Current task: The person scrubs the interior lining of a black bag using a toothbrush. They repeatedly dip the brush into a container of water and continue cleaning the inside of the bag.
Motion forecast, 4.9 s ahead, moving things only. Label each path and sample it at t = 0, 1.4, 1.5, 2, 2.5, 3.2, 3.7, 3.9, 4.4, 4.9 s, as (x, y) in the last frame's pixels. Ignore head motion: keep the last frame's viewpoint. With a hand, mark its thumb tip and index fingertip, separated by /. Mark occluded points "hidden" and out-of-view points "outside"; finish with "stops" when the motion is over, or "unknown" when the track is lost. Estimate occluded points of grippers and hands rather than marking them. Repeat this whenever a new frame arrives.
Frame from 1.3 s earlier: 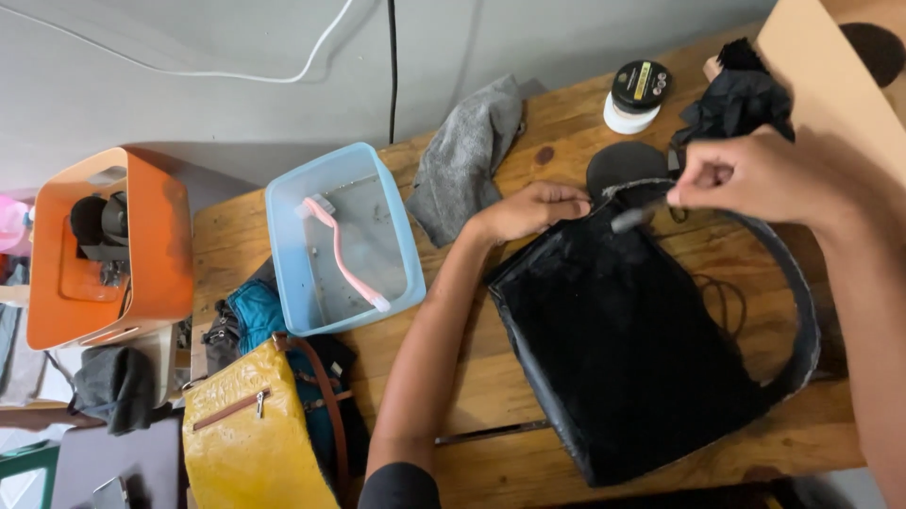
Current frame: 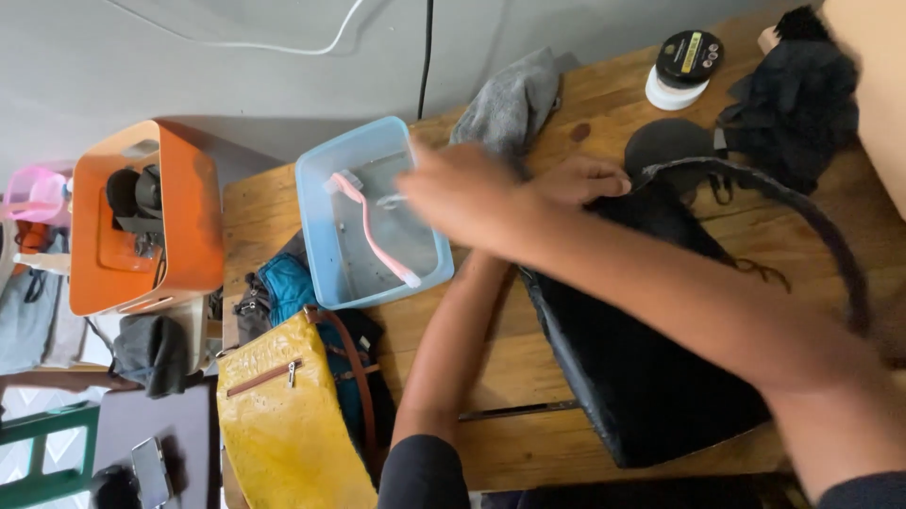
grey-and-black toothbrush: (405, 197) (726, 271) (731, 257) (721, 234) (710, 236) (721, 241) (719, 267) (687, 284) (649, 287) (648, 271)
black bag with strap: (660, 346) (658, 311) (659, 310) (661, 309) (662, 308) (660, 311) (656, 313) (655, 312) (652, 313) (647, 311)
right hand: (431, 185)/(424, 194) (754, 305)/(743, 271) (754, 300)/(741, 280) (736, 280)/(727, 263) (729, 273)/(722, 267) (744, 276)/(733, 254) (748, 298)/(737, 274) (730, 306)/(719, 293) (687, 308)/(672, 287) (670, 303)/(657, 290)

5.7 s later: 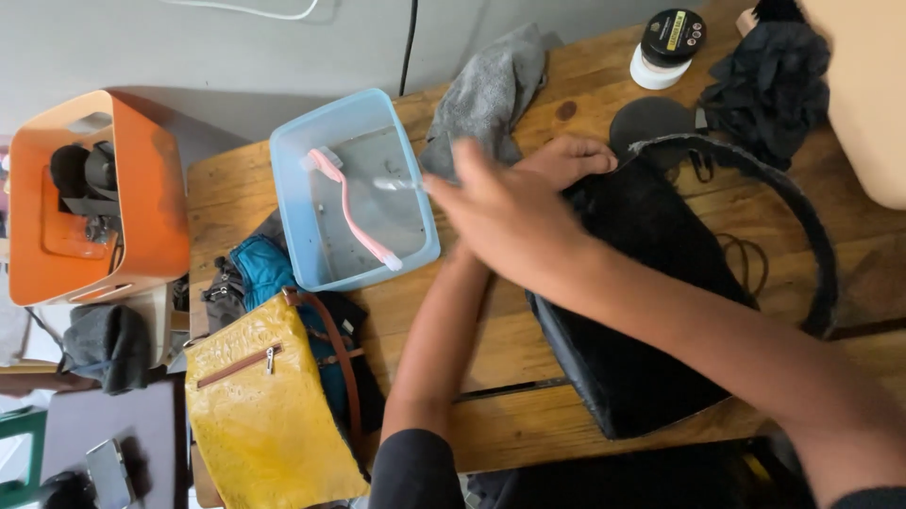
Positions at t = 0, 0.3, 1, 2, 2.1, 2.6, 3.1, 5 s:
grey-and-black toothbrush: (416, 185) (492, 215) (652, 279) (636, 241) (628, 247) (616, 272) (600, 305) (634, 168)
right hand: (448, 191)/(454, 196) (392, 181)/(395, 194) (685, 299)/(668, 282) (666, 259)/(666, 255) (655, 270)/(656, 271) (638, 297)/(632, 283) (622, 345)/(622, 337) (650, 195)/(656, 173)

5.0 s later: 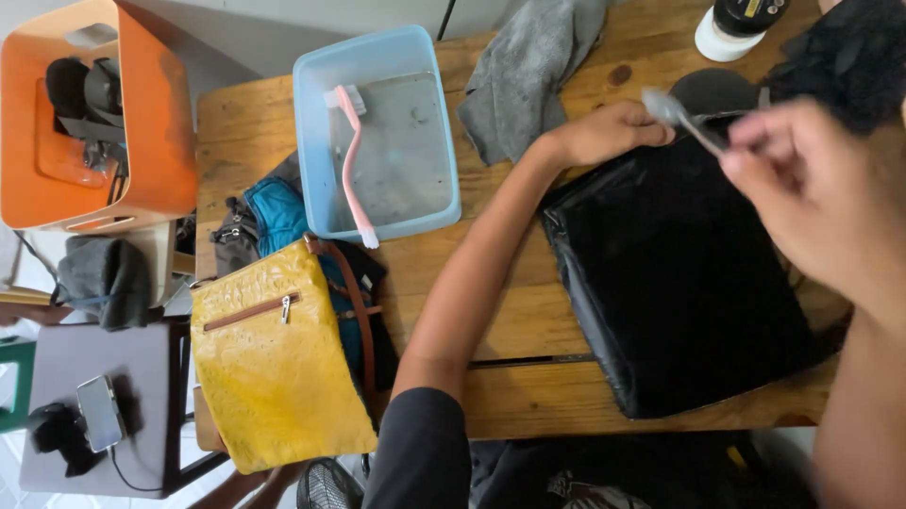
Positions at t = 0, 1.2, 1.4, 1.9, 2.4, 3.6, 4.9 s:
grey-and-black toothbrush: (702, 134) (663, 251) (658, 255) (626, 266) (623, 228) (661, 198) (688, 217)
right hand: (717, 165)/(725, 142) (682, 274)/(676, 264) (677, 280)/(671, 270) (653, 274)/(649, 265) (653, 232)/(638, 224) (686, 204)/(679, 197) (725, 213)/(714, 200)

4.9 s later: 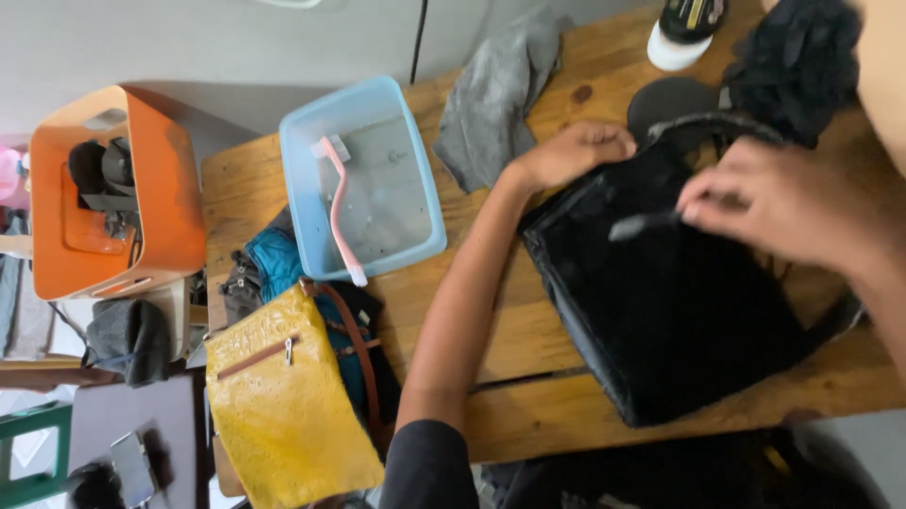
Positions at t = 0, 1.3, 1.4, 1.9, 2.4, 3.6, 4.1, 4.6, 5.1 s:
grey-and-black toothbrush: (665, 219) (695, 213) (717, 179) (706, 185) (710, 181) hidden (381, 165) (647, 152) (768, 245)
left hand: (634, 148)/(632, 162) (635, 147)/(636, 161) (637, 147)/(640, 159) (640, 144)/(647, 156) (638, 140)/(642, 150) (633, 147)/(642, 160) (628, 143)/(632, 151) (625, 147)/(638, 141) (619, 134)/(626, 140)
right hand: (699, 212)/(688, 200) (734, 201)/(728, 198) (741, 189)/(731, 186) (731, 195)/(721, 178) (739, 192)/(731, 184) (369, 191)/(354, 189) (406, 164)/(389, 151) (689, 189)/(661, 165) (784, 286)/(781, 250)

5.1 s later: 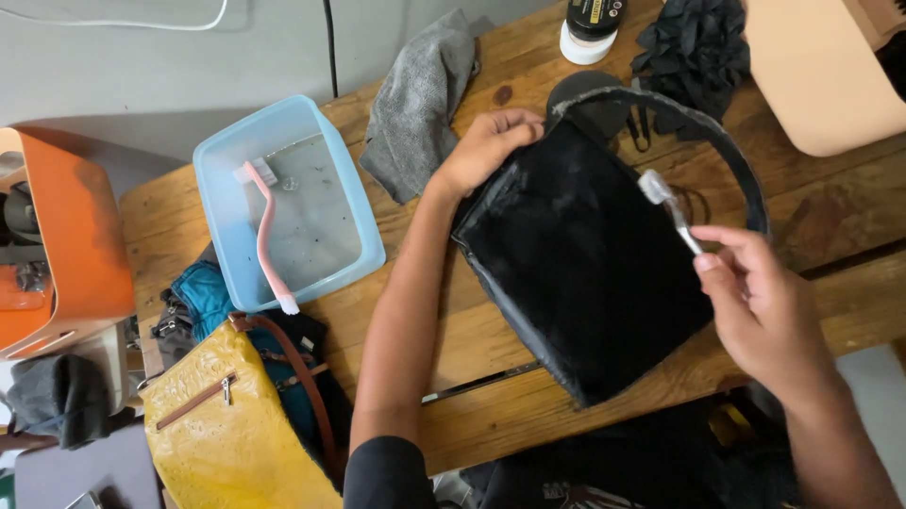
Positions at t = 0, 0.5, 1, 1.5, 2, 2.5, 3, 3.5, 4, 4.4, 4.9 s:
grey-and-black toothbrush: (682, 229) (631, 208) (634, 210) (607, 203) (624, 219) (654, 210) (634, 183) (610, 214) (586, 260) (634, 211) hidden
right hand: (700, 267)/(695, 232) (656, 227)/(647, 216) (657, 225)/(660, 225) (633, 210)/(638, 215) (649, 231)/(656, 236) (671, 231)/(679, 238) (644, 214)/(650, 216) (630, 252)/(633, 248) (618, 270)/(620, 277) (646, 245)/(650, 242) (329, 248)/(330, 251)

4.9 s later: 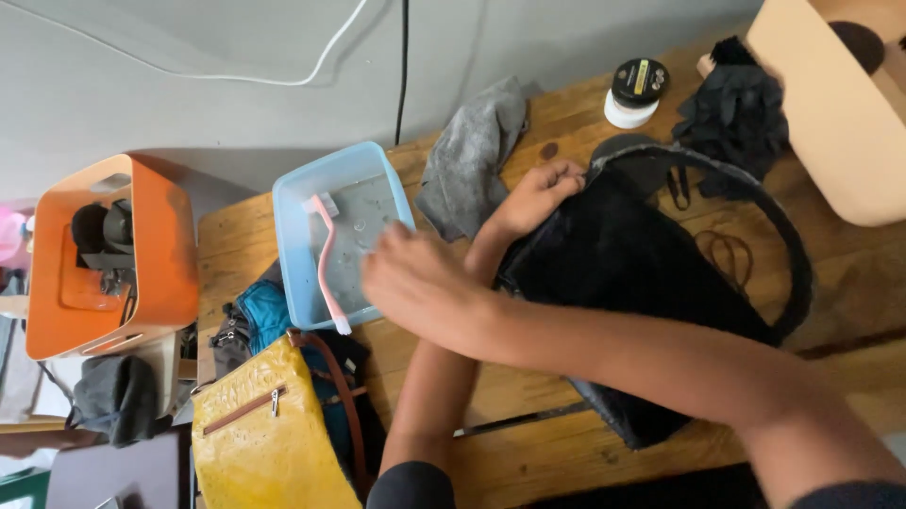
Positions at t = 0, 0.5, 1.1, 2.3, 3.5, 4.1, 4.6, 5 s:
grey-and-black toothbrush: hidden hidden (470, 173) (652, 290) (670, 286) (670, 287) (698, 270) (477, 258)
right hand: (388, 275)/(389, 277) (357, 291)/(367, 304) (517, 197)/(489, 184) (679, 314)/(676, 315) (683, 322)/(681, 323) (685, 317)/(693, 323) (711, 299)/(716, 299) (512, 268)/(500, 262)

